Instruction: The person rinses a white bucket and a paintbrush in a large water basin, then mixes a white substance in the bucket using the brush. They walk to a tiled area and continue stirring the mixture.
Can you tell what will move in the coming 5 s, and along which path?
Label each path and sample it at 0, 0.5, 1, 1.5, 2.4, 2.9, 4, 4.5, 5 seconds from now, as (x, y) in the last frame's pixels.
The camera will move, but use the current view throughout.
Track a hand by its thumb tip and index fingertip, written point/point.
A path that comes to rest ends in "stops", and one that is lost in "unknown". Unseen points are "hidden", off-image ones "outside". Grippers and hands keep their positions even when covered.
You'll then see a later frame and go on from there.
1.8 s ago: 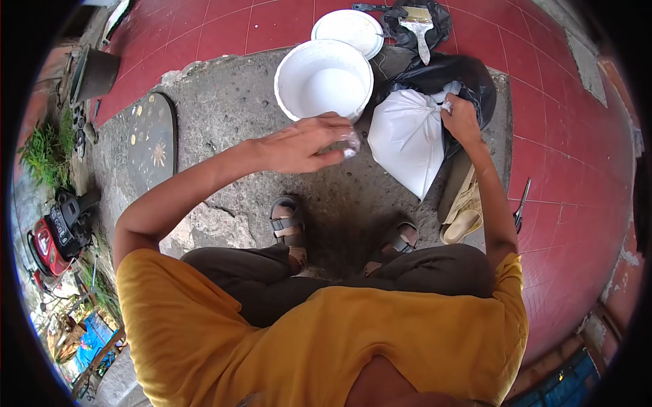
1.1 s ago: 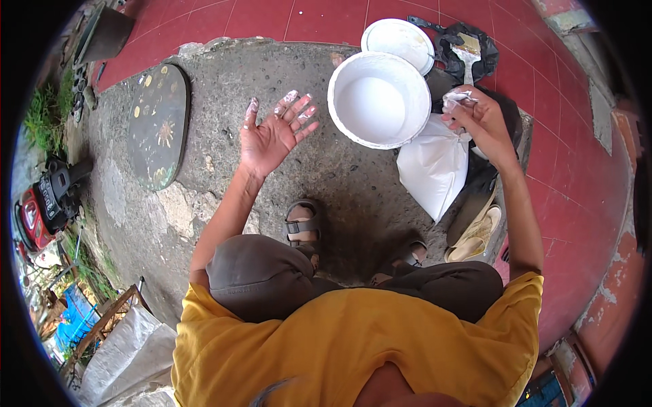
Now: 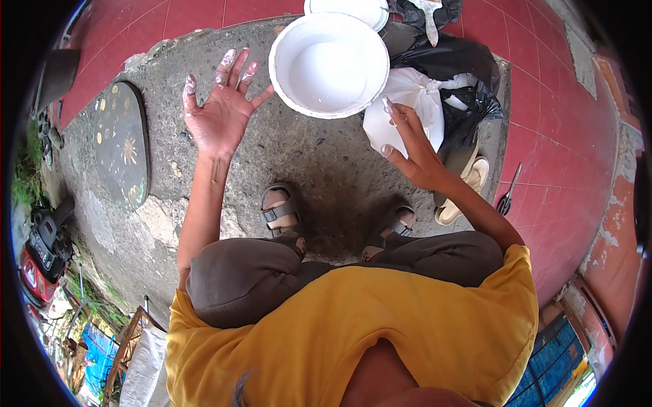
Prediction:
left hand: (189, 80)/(235, 52) (188, 72)/(238, 46) (199, 81)/(237, 53) (197, 61)/(239, 37) unknown
right hand: (385, 147)/(390, 104) (394, 129)/(377, 108) (390, 138)/(395, 102) (413, 48)/(417, 46) unknown

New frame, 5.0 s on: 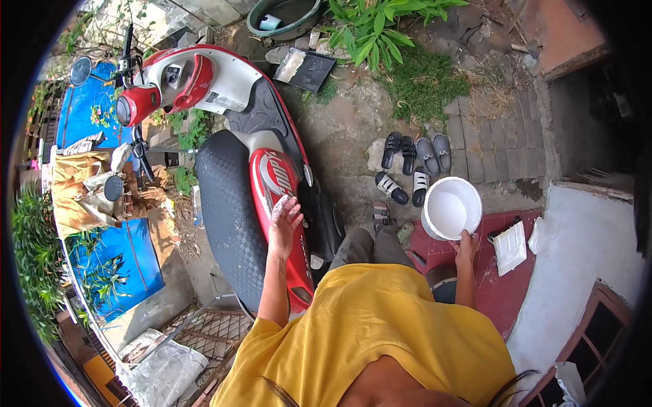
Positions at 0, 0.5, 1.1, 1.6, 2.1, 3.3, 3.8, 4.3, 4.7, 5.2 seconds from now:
white plastic bucket: (451, 209) (364, 67) outside outside stops
left hand: (277, 207)/(286, 198) (242, 82)/(251, 87) outside outside outside outside outside outside stops
right hand: (463, 230)/(466, 228) (383, 69)/(387, 71) outside outside stops

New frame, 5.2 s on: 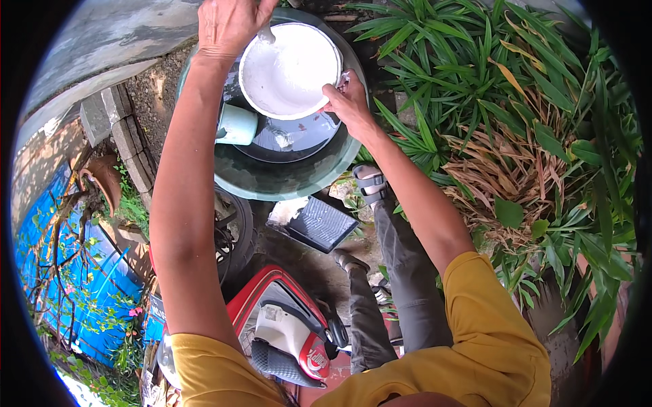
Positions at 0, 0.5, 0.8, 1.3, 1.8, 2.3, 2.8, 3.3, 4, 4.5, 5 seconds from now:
left hand: outside outside outside outside outside outside outside outside (255, 58)/(267, 49) (262, 47)/(275, 39) (276, 35)/(286, 42)

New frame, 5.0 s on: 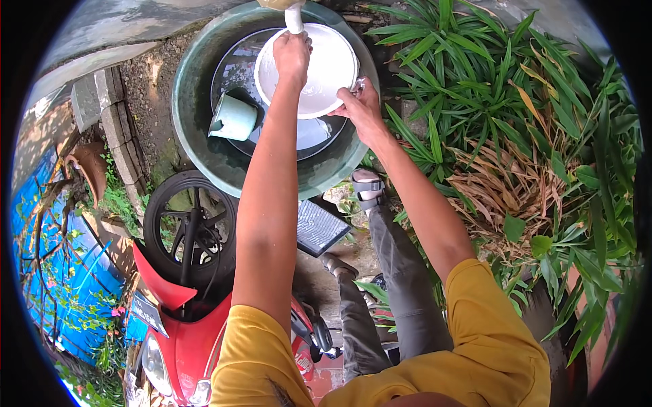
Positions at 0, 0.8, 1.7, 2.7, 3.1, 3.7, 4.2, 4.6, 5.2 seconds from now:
white plastic bucket: (308, 70) (308, 62) (304, 63) (304, 71) (291, 71) (237, 158) (271, 283) (306, 315) (355, 346)
left hand: (296, 27)/(305, 35) (304, 24)/(307, 35) (302, 29)/(308, 27) (241, 79)/(245, 85) (278, 109)/(278, 112) (235, 203)/(239, 196) (280, 317)/(277, 307) (315, 336)/(318, 336) (368, 359)/(372, 355)
right hand: (338, 90)/(345, 86) (336, 82)/(341, 77) (332, 83)/(342, 81) (338, 89)/(343, 82) (326, 88)/(331, 84) (331, 24)/(312, 33) (325, 144)/(324, 141) (287, 239)/(289, 228) (276, 357)/(288, 358)

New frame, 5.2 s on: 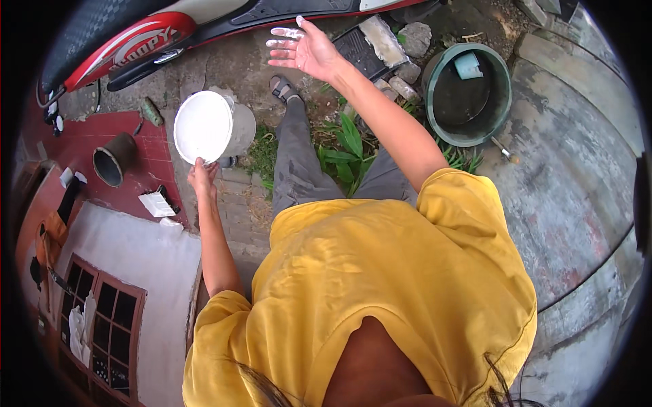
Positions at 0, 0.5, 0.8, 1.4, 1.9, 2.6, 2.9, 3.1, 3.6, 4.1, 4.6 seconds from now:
white plastic bucket: (212, 127) (208, 184) (201, 201) (162, 202) (138, 184) (137, 174) stops
left hand: (199, 158)/(203, 159) (214, 201)/(221, 200) (212, 216)/(218, 213) (174, 216)/(177, 213) (147, 191)/(150, 192) (144, 178)/(146, 179) stops
right hand: (299, 17)/(272, 33) (227, 39)/(214, 56) (152, 68)/(154, 79) (91, 110)/(97, 116) (90, 159)/(96, 158) (117, 154)/(122, 153) (122, 180)/(128, 178) (132, 175)/(132, 174) (118, 165)/(121, 165) (125, 173)/(125, 172) (119, 177)/(122, 177)

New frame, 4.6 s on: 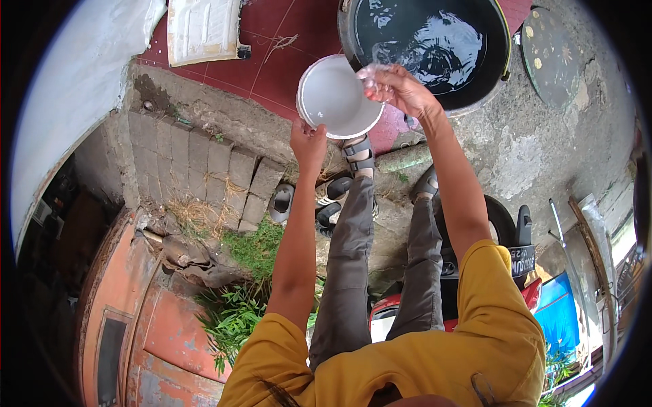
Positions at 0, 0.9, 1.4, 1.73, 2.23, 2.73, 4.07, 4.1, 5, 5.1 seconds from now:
white plastic bucket: (340, 97) (334, 89) (327, 101) stops
left hand: (323, 126)/(313, 123) (315, 115)/(308, 107) (297, 131)/(297, 127) (302, 115)/(318, 105) (315, 112)/(321, 108) (323, 113)/(331, 110) (315, 112)/(324, 112) (313, 113)/(324, 112) (311, 134)/(323, 135) (315, 128)/(323, 124)
right hand: (373, 70)/(363, 79) (333, 98)/(332, 103) (418, 47)/(413, 52) (332, 105)/(326, 107) (295, 139)/(306, 120) (327, 132)/(330, 133) (317, 113)/(313, 119) (315, 114)/(311, 120) (354, 121)/(362, 131) (386, 85)/(385, 104)

